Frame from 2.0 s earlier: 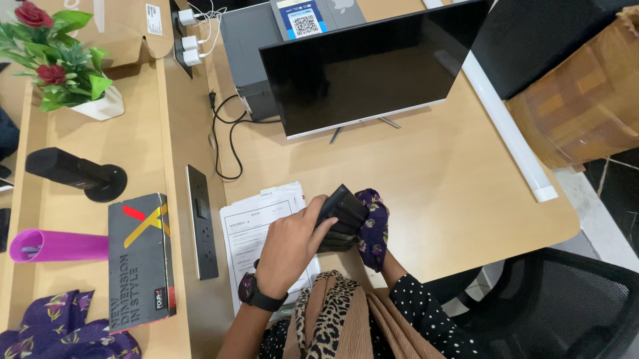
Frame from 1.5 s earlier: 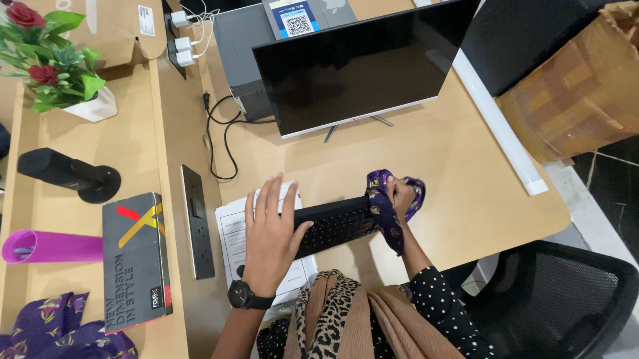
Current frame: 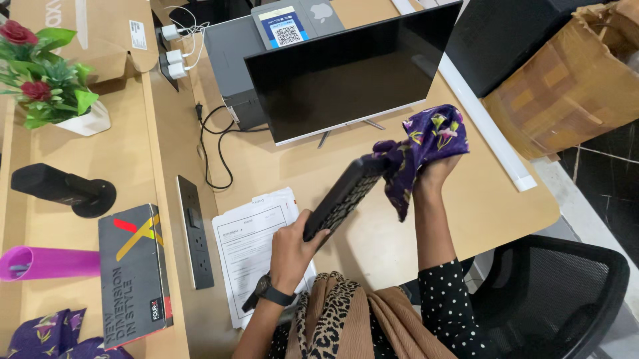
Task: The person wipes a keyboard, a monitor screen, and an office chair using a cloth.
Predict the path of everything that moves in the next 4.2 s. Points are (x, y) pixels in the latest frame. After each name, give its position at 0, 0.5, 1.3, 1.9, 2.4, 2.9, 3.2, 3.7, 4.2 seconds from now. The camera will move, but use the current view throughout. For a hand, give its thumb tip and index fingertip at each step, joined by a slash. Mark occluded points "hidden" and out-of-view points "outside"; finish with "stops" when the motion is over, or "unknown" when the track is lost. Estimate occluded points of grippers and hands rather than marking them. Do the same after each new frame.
black keyboard: (344, 197) (360, 194) (360, 213) (359, 218) (349, 221) (339, 224) (330, 205) (333, 211) (311, 191)
purple floral cloth: (424, 148) (400, 169) (390, 176) (386, 180) (348, 185) (347, 175) (338, 170) (338, 161) (328, 205)
left hand: (327, 230)/(311, 222) (350, 226)/(341, 205) (362, 235)/(358, 202) (361, 237)/(360, 194) (343, 231)/(341, 208) (344, 234)/(342, 200) (337, 225)/(325, 174) (335, 230)/(326, 179) (315, 225)/(299, 170)
right hand: (445, 130)/(436, 123) (403, 145)/(395, 148) (392, 160)/(382, 155) (379, 164)/(376, 164) (340, 198)/(350, 160) (363, 160)/(338, 148) (337, 176)/(335, 155) (347, 170)/(348, 158) (330, 214)/(332, 207)

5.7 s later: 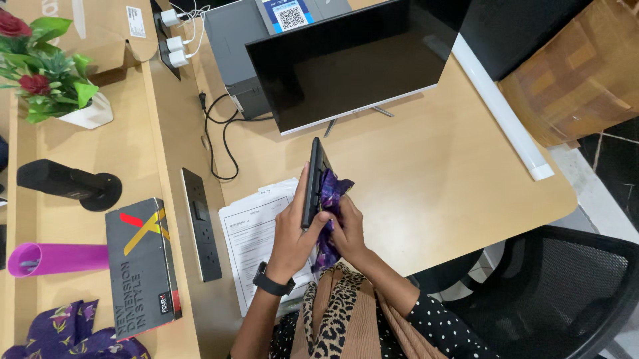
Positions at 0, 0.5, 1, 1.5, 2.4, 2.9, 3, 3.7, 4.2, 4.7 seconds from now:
black keyboard: (315, 183) (314, 194) (315, 197) (321, 202) (305, 193) (296, 186) (290, 185) (278, 194) (286, 200) (275, 191)
purple floral cloth: (332, 201) (334, 175) (338, 205) (348, 172) (332, 193) (320, 177) (313, 176) (306, 180) (322, 192) (297, 172)
left hand: (330, 210)/(302, 164) (329, 217)/(303, 175) (318, 219)/(302, 180) (328, 229)/(315, 181) (302, 217)/(286, 174) (298, 213)/(282, 168) (295, 212)/(279, 167) (276, 215)/(252, 177) (273, 217)/(250, 181) (287, 214)/(262, 174)
right hand: (328, 209)/(327, 197) (336, 192)/(333, 169) (344, 205)/(344, 187) (344, 183)/(347, 171) (335, 198)/(337, 178) (324, 187)/(322, 169) (315, 186)/(313, 166) (306, 194)/(310, 189) (331, 200)/(331, 188) (298, 192)/(300, 183)

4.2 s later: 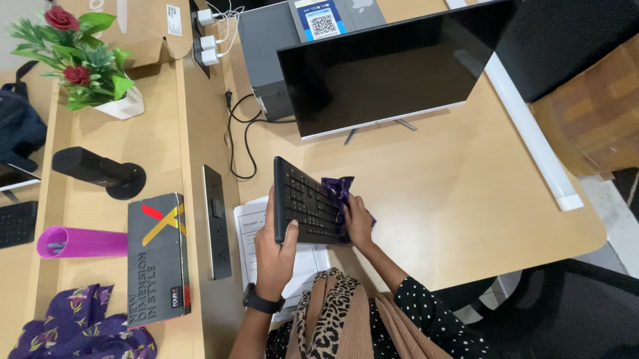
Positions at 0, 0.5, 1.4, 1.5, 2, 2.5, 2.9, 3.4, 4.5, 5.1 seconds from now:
black keyboard: (308, 206) (297, 196) (314, 194) (311, 194) (316, 199) (318, 195) (307, 185) (315, 188) (330, 189) (346, 195)
purple floral cloth: (339, 197) (319, 178) (338, 183) (333, 180) (351, 208) (344, 203) (331, 201) (341, 194) (359, 221) (367, 238)
left hand: (293, 223)/(273, 184) (308, 221)/(286, 179) (322, 219)/(298, 176) (323, 219)/(300, 174) (307, 213)/(289, 175) (317, 213)/(297, 171) (314, 207)/(299, 171) (323, 210)/(309, 175) (330, 210)/(314, 174) (344, 212)/(329, 175)
right hand: (347, 207)/(349, 195) (319, 198)/(322, 190) (335, 202)/(334, 194) (329, 207)/(328, 200) (353, 226)/(353, 216) (340, 209)/(342, 205) (321, 248)/(334, 199) (318, 240)/(320, 220) (327, 219)/(334, 201) (359, 241)/(358, 230)

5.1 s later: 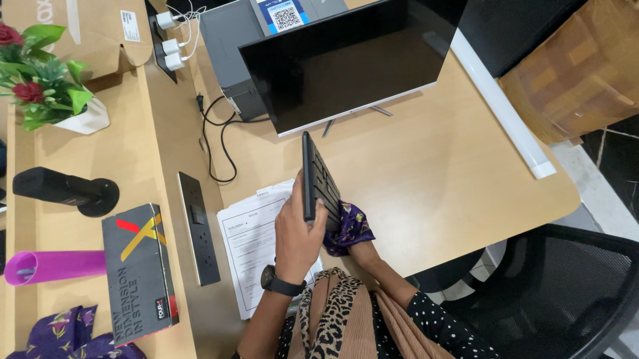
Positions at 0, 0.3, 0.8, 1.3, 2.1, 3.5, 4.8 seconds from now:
black keyboard: (319, 185) (340, 183) (357, 185) (345, 209) (323, 223) (327, 223) (262, 253)
purple floral cloth: (349, 227) (357, 216) (375, 182) (370, 191) (345, 216) (345, 210) (352, 221)
left hand: (319, 202)/(301, 167) (345, 206)/(329, 166) (361, 212)/(353, 168) (348, 227)/(350, 185) (329, 215)/(316, 205) (333, 207)/(316, 208) (328, 220)/(325, 222)
right hand: (342, 231)/(340, 220) (354, 234)/(350, 219) (368, 187)/(382, 151) (386, 169)/(366, 171) (342, 198)/(339, 198) (353, 194)/(350, 188) (363, 196)/(359, 211)

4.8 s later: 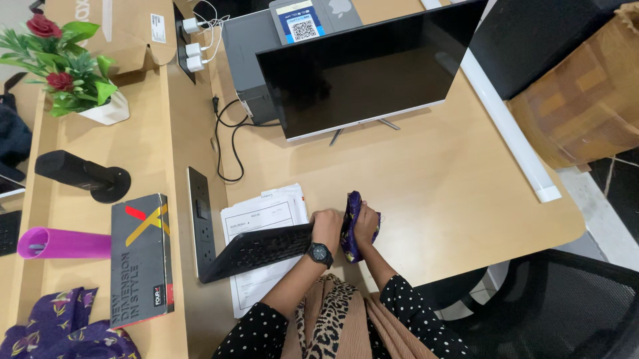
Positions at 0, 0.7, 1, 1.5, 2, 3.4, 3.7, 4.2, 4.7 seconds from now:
black keyboard: (262, 249) (353, 225) (366, 225) hidden hidden hidden hidden hidden (340, 234)
purple floral cloth: (352, 225) (406, 180) (395, 190) (364, 214) (354, 218) (355, 202) (357, 200) (360, 208) (364, 207)
left hand: (328, 222)/(326, 223) (358, 231)/(345, 217) (380, 230)/(367, 215) (372, 215)/(362, 220) (361, 217)/(353, 227) (361, 216)/(355, 196) (359, 224)/(357, 197) (350, 233)/(351, 221) (357, 233)/(354, 218)
right hand: (365, 201)/(359, 216) (435, 154)/(416, 169) (422, 154)/(410, 173) (371, 190)/(370, 203) (356, 201)/(357, 210) (352, 180)/(345, 175) (316, 220)/(329, 199) (357, 190)/(366, 188) (387, 167)/(375, 184)

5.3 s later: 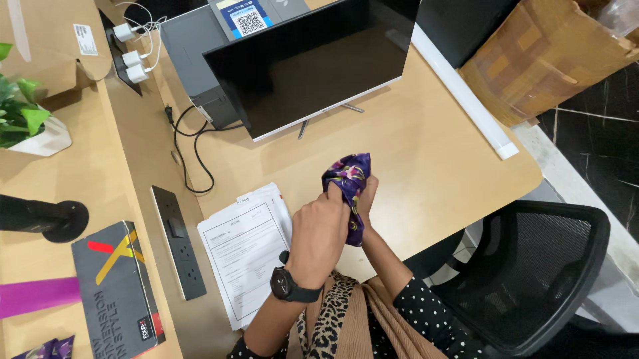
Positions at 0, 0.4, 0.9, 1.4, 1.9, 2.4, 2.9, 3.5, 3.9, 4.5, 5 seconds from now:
black keyboard: (321, 220) (326, 212) (332, 203) (334, 203) (324, 203) (317, 211) (310, 203) (300, 209) (316, 204) (331, 217) (320, 207)
purple floral cloth: (349, 185) (349, 188) (400, 183) (369, 195) (363, 164) (324, 181) (323, 191) (318, 194) (332, 193) (353, 233) (368, 222)
left hand: (344, 206)/(335, 199) (347, 206)/(333, 202) (334, 204)/(316, 202) (334, 212)/(320, 203) (322, 201)/(305, 200) (318, 205)/(307, 200) (310, 200)/(293, 200) (293, 196)/(276, 186) (312, 199)/(296, 196) (321, 204)/(310, 193) (284, 198)/(276, 192)
right hand: (352, 169)/(351, 184) (368, 169)/(354, 186) (412, 147)/(393, 150) (400, 127)/(397, 154) (406, 131)/(381, 135) (336, 196)/(324, 158) (333, 182)/(319, 180) (327, 175)/(316, 186) (342, 181)/(330, 188) (357, 209)/(350, 218) (382, 206)/(370, 207)

